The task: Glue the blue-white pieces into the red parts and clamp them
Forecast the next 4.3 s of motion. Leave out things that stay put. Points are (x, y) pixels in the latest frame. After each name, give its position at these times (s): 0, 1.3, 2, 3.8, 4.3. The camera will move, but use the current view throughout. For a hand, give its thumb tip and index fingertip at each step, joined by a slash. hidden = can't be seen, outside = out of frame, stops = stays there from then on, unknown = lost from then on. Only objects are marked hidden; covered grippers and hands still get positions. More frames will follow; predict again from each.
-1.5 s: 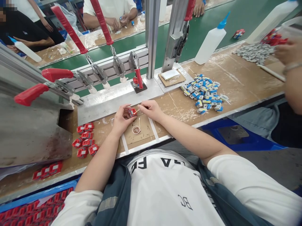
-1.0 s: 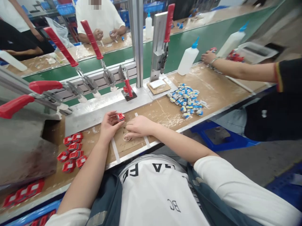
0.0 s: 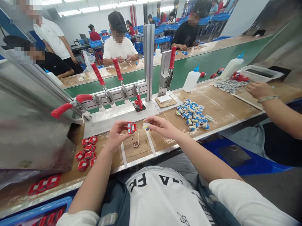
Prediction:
red plastic part: (132, 128) (165, 97) (163, 93) (166, 97) (166, 97)
red plastic part: hidden hidden hidden (92, 162) (115, 142)
blue-white piece: (146, 126) (167, 101) hidden hidden hidden
red-handled toggle clamp: (140, 102) (140, 102) (140, 102) (140, 102) (143, 92)
left hand: (133, 135)/(128, 123) (169, 95)/(167, 95) (170, 94)/(166, 92) (97, 163)/(90, 160) (118, 144)/(116, 139)
right hand: (148, 127)/(145, 122) (167, 100)/(167, 100) (177, 70)/(179, 62) (143, 102)/(145, 106) (147, 90)/(147, 97)

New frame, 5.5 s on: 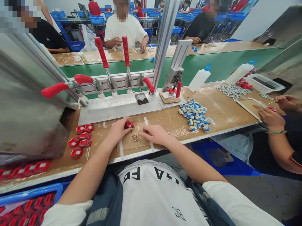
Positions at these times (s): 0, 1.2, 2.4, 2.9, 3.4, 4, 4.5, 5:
red plastic part: (129, 125) (130, 125) (128, 123) (130, 116) (127, 117) (128, 114) stops
blue-white piece: hidden hidden hidden hidden hidden (149, 105) (138, 110) (135, 113)
thin glue stick: (138, 134) (136, 121) (136, 135) stops
left hand: (132, 128)/(132, 120) (133, 127)/(134, 122) (133, 126)/(131, 119) (136, 121)/(134, 113) (134, 120)/(132, 113) (133, 118)/(130, 109) (133, 118)/(130, 108) (134, 119)/(131, 111)
right hand: (141, 133)/(148, 135) (138, 118)/(143, 124) (138, 135)/(145, 136) unknown

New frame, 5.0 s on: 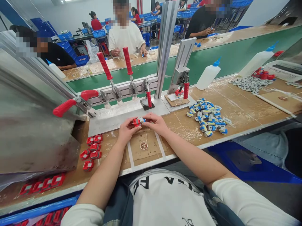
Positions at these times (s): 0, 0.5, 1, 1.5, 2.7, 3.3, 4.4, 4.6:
red plastic part: (136, 122) (136, 119) (139, 107) (144, 102) (144, 100) stops
red-handled toggle clamp: (149, 99) (149, 99) (149, 99) (153, 92) (153, 90) (153, 89) (149, 99) (149, 99)
left hand: (142, 127)/(138, 118) (141, 120)/(135, 112) (146, 107)/(141, 104) (148, 103)/(143, 96) (147, 102)/(144, 98) (149, 99)/(146, 97) (147, 101)/(146, 98) (134, 119)/(131, 117)
right hand: (142, 124)/(140, 119) (141, 121)/(139, 115) (153, 102)/(153, 103) (151, 87)/(156, 89) (150, 81)/(154, 85) (148, 81)/(152, 83) (148, 106)/(156, 101) (152, 111)/(157, 112)

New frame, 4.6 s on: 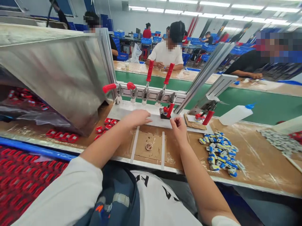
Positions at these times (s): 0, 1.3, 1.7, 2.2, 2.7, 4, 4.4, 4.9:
red plastic part: hidden (154, 129) (155, 129) (155, 130) (152, 120) (177, 135) (191, 134) (188, 126)
blue-white piece: hidden hidden hidden hidden hidden (176, 136) (188, 136) (190, 128)
thin glue stick: (149, 146) (162, 128) (162, 128) (162, 128) (151, 144) stops
red-handled toggle clamp: (208, 117) (208, 117) (208, 117) (208, 117) (208, 117) (208, 117) (208, 117) (214, 117)
left hand: (150, 119)/(148, 117) (153, 133)/(155, 128) (154, 133)/(156, 129) (154, 133)/(156, 129) (152, 123)/(151, 120) (166, 137)/(181, 138) (186, 139)/(198, 132) (187, 130)/(196, 126)
right hand: (169, 119)/(173, 122) (166, 125)/(169, 132) (165, 125)/(168, 132) (165, 126)/(169, 133) (186, 131)/(186, 134) (179, 137)/(174, 134) (193, 135)/(186, 134) (231, 106)/(221, 118)

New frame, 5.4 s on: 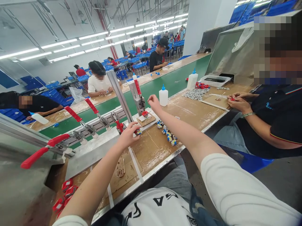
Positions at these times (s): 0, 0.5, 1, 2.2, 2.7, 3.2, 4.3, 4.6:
red plastic part: (145, 114) (150, 105) stops
red plastic part: (136, 132) (137, 124) (145, 115) (142, 115) (142, 114) (144, 116) stops
red plastic part: hidden hidden hidden hidden hidden hidden (94, 182) (96, 173)
blue-white piece: (139, 132) (140, 125) hidden hidden hidden hidden hidden hidden
thin glue stick: (120, 172) (120, 172) (120, 172) (120, 172) (120, 172) (120, 172) (118, 168) (118, 165)
red-handled toggle clamp: (137, 87) (137, 87) (137, 87) (149, 110) (149, 111) (147, 114) stops
left hand: (138, 136)/(141, 129) (140, 128)/(141, 120) (147, 121)/(144, 112) (147, 116)/(143, 115) (147, 116)/(144, 115) (131, 142)/(131, 138) (98, 185)/(95, 177) (99, 176)/(98, 169)
right hand: (146, 100)/(147, 99) (150, 106)/(152, 102) (143, 116)/(144, 116) (149, 113)/(148, 106) (149, 113)/(151, 114) (146, 121)/(153, 124) (119, 166)/(129, 164) (118, 160)/(129, 159)

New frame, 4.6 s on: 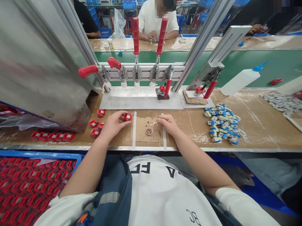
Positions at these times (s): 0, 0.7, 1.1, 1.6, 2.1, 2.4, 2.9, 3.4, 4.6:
red plastic part: (127, 117) (147, 116) (148, 116) (148, 116) (148, 115) (143, 110) (141, 106) (149, 110) (164, 101)
blue-white piece: hidden hidden hidden hidden hidden hidden (211, 108) (196, 113) (164, 104)
thin glue stick: (154, 123) (154, 114) (153, 115) (154, 114) (153, 115) (150, 129) stops
left hand: (130, 121)/(129, 115) (146, 120)/(150, 112) (146, 120)/(150, 112) (145, 119)/(149, 111) (145, 119)/(149, 111) (145, 115)/(146, 108) (145, 110)/(143, 104) (154, 116)/(151, 108) (161, 108)/(167, 98)
right hand: (155, 118)/(164, 124) (155, 111)/(162, 119) (153, 113)/(160, 120) (157, 112)/(163, 118) (154, 114)/(161, 121) (149, 127)/(156, 131) (209, 109)/(211, 111) (195, 116)/(194, 111) (163, 102)/(162, 105)

